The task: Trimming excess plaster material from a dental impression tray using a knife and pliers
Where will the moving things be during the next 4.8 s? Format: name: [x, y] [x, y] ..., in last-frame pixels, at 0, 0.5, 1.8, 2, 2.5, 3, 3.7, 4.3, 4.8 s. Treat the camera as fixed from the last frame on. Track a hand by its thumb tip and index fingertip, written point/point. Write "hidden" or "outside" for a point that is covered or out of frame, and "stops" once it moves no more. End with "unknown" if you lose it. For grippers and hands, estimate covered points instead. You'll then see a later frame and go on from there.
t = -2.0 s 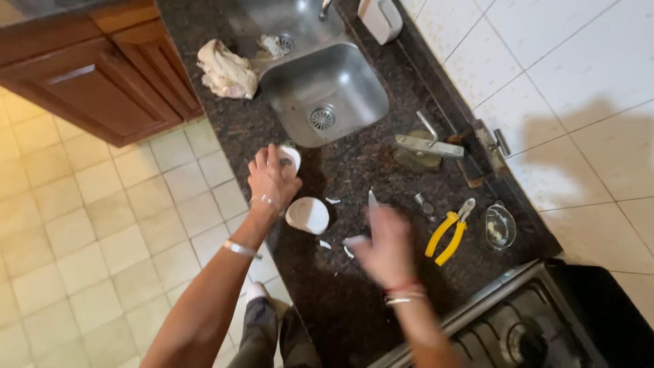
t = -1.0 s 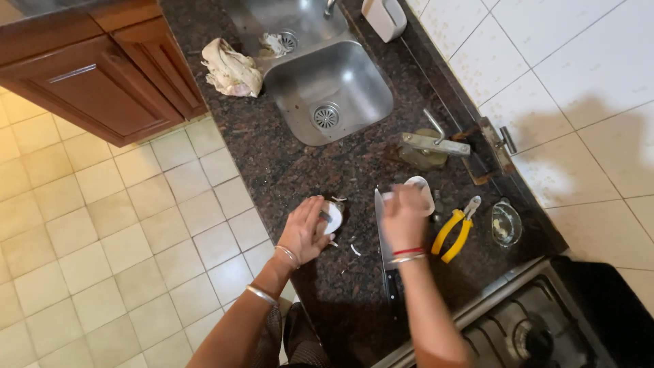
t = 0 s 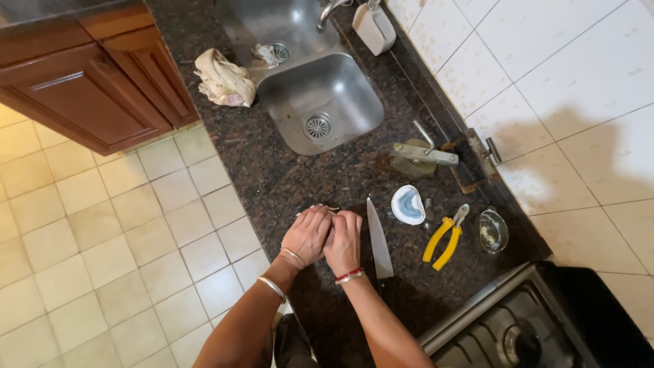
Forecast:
white plaster dental mold with pink and blue center: [320, 225] [320, 225] [319, 214] [319, 213] [319, 211] [317, 210] [328, 218] [320, 215] [317, 216]
brass dental flask ring: [320, 227] [320, 227] [321, 216] [322, 215] [322, 214] [318, 212] [329, 218] [319, 216] [315, 219]
left hand: [332, 235]/[332, 215] [302, 214]/[302, 195] [319, 222]/[304, 215] [320, 219]/[304, 216] [309, 209]/[310, 211] [308, 211]/[311, 212] [317, 208]/[312, 202] [314, 192]/[313, 178] [300, 223]/[303, 205]
right hand: [335, 228]/[331, 224] [339, 223]/[336, 211] [318, 240]/[317, 228] [318, 239]/[318, 230] [319, 238]/[317, 224] [323, 232]/[314, 214] [343, 232]/[352, 208] [323, 241]/[328, 221] [323, 221]/[326, 225]

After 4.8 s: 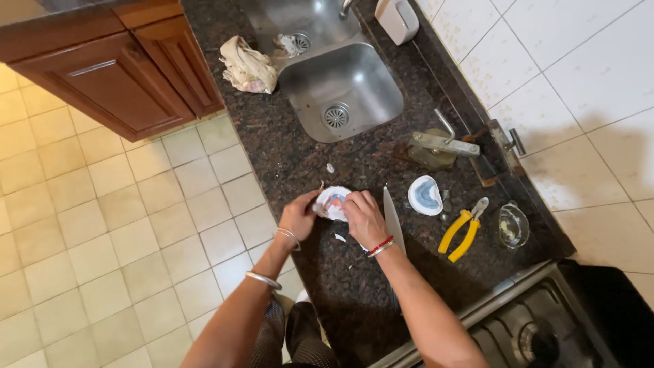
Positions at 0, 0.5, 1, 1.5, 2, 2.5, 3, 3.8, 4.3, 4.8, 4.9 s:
white plaster dental mold with pink and blue center: [334, 203] [344, 204] [339, 191] hidden hidden hidden hidden hidden hidden hidden hidden
brass dental flask ring: [332, 205] [345, 206] [341, 198] [339, 198] [338, 198] [339, 200] [337, 198] [340, 187] [342, 179] [336, 191] [336, 191]
large kitchen knife with black handle: [398, 240] [398, 240] [400, 249] [416, 258] [409, 229] [398, 207] [372, 184] [376, 172] [425, 247] [424, 267] [428, 258]
left hand: [317, 209]/[321, 192] [339, 229]/[335, 192] [358, 192]/[344, 184] [347, 184]/[345, 179] [349, 184]/[346, 181] [352, 185]/[345, 177] [352, 183]/[345, 177] [352, 187]/[344, 180] [352, 180]/[341, 164] [360, 250]/[364, 226] [356, 243]/[369, 228]
right hand: [340, 208]/[343, 212] [391, 220]/[388, 206] [387, 261]/[407, 248] [422, 293]/[421, 265] [460, 275]/[424, 242] [437, 240]/[421, 226] [424, 210]/[429, 212] [416, 220]/[409, 211] [433, 301]/[430, 279] [405, 296]/[407, 288] [401, 285]/[406, 280]

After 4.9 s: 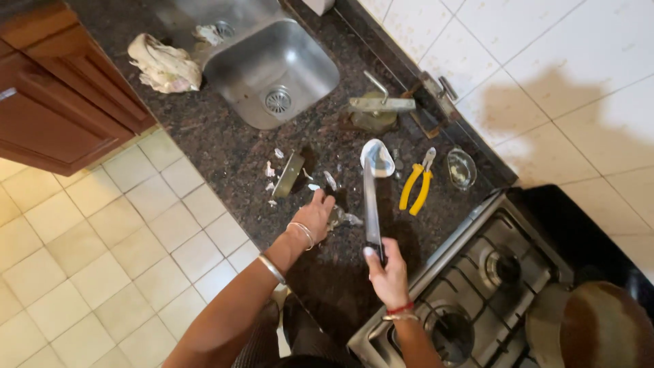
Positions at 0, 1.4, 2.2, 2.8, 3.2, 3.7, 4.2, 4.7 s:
rounded metal flask base plate: [332, 218] [314, 202] [307, 195] [315, 204] [311, 197] [312, 195] [318, 200] [320, 197]
large kitchen knife with black handle: [372, 217] [320, 210] [341, 220] [367, 212] [337, 229] [347, 229] [358, 220] [366, 215]
left hand: [321, 223]/[330, 205] [312, 225]/[315, 212] [312, 210]/[309, 204] [312, 212]/[312, 204] [319, 209]/[316, 198] [317, 206]/[316, 192] [312, 199]/[311, 194] [313, 197]/[308, 196]
right hand: [368, 251]/[373, 245] [351, 241]/[344, 222] [375, 257]/[368, 236] [383, 237]/[372, 238] [349, 243]/[345, 255] [359, 245]/[353, 255] [376, 236]/[378, 257] [379, 233]/[378, 245]

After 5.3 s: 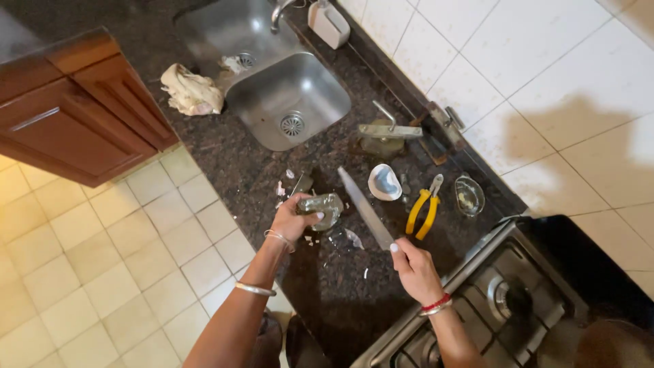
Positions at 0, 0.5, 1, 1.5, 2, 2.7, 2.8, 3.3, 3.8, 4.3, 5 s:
brass dental flask ring: [300, 188] [300, 188] [300, 188] [300, 188] [300, 188] [300, 188] [300, 188] [300, 188] [300, 188] [300, 191] [323, 230]
rounded metal flask base plate: [323, 211] [317, 207] [323, 199] [318, 191] [317, 194] [343, 202] [329, 208] [366, 242] [466, 192] [471, 199] [471, 199]
large kitchen knife with black handle: [376, 227] [353, 247] [348, 254] [348, 233] [357, 237] [372, 218] stops
left hand: [321, 215]/[315, 203] [275, 188]/[320, 193] [272, 179]/[330, 187] [295, 177]/[318, 176] [303, 180]/[317, 180] [335, 195]/[331, 204] [316, 193]/[335, 202] [325, 196]/[327, 193] [343, 234]/[336, 206] [310, 202]/[300, 187] [310, 204]/[333, 221]
right hand: [394, 247]/[400, 264] [368, 263]/[367, 283] [368, 268]/[376, 288] [369, 273]/[369, 265] [379, 264]/[382, 272] [349, 198]/[348, 184] [345, 205]/[343, 190] [366, 225]/[365, 221] [461, 203]/[461, 187] [389, 216]/[392, 221] [328, 172]/[328, 174]

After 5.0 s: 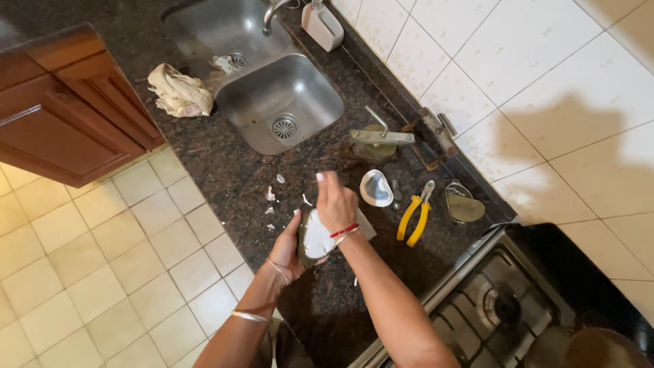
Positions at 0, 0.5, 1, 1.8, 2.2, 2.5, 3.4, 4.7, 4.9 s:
white plaster dental mold with pink and blue center: [318, 235] [315, 227] [292, 215] [295, 216] [290, 205] [292, 215] [272, 190] [258, 199] [258, 199]
brass dental flask ring: [313, 237] [313, 230] [296, 217] [300, 219] [294, 207] [294, 216] [318, 206] [285, 196] [289, 192]
large kitchen knife with black handle: [366, 228] [366, 228] [366, 228] [366, 228] [366, 228] [366, 228] [366, 228] [328, 249] [329, 247]
small dark metal cylinder: [398, 192] [398, 192] [395, 189] [310, 208] [298, 201] [302, 211] [392, 222] stops
left hand: [300, 209]/[324, 227] [297, 204]/[317, 212] [272, 194]/[301, 194] [285, 195]/[306, 197] [284, 192]/[304, 196] [286, 193]/[306, 197] [291, 185]/[280, 179] [268, 192]/[268, 210] [278, 195]/[276, 209]
right hand: [319, 178]/[320, 179] [336, 186]/[340, 167] [398, 202]/[399, 185] [307, 209]/[305, 187] [300, 211]/[298, 192] [300, 214]/[298, 200] [306, 217]/[333, 179] [356, 274]/[354, 268] [354, 274]/[353, 273]

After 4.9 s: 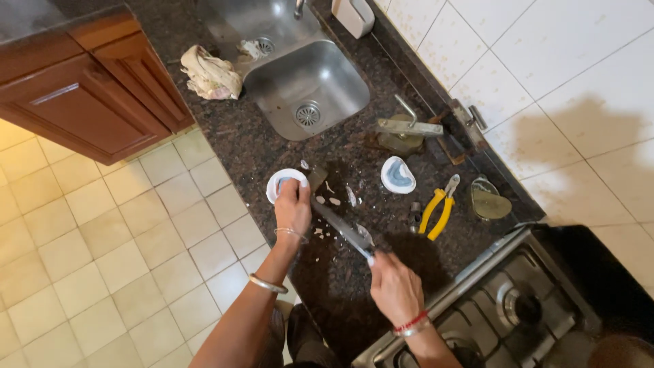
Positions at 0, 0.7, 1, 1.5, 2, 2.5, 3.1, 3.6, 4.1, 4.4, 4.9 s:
brass dental flask ring: [315, 182] [304, 197] [304, 202] [308, 201] [330, 196] [311, 185] [304, 189] [314, 201] [315, 204] [332, 210] [321, 207]
large kitchen knife with black handle: [354, 238] [352, 219] [347, 217] [375, 200] [354, 164] [343, 211] [360, 223] [342, 217] [344, 193] [363, 174] [339, 188]
left hand: [303, 184]/[300, 198] [283, 186]/[287, 187] [290, 185]/[289, 190] [293, 184]/[294, 191] [288, 165]/[298, 178] [288, 181]/[295, 179] [286, 177]/[293, 178] [295, 187]/[286, 180] [298, 188]/[299, 200] [325, 187]/[331, 196] [297, 187]/[320, 196]
right hand: [375, 267]/[374, 265] [386, 254]/[386, 249] [385, 243]/[385, 239] [402, 230]/[395, 240] [349, 208]/[350, 209] [370, 245]/[372, 252] [388, 246]/[394, 251] [367, 245]/[372, 249] [369, 231]/[371, 237] [342, 218]/[347, 217] [368, 224]/[369, 228]

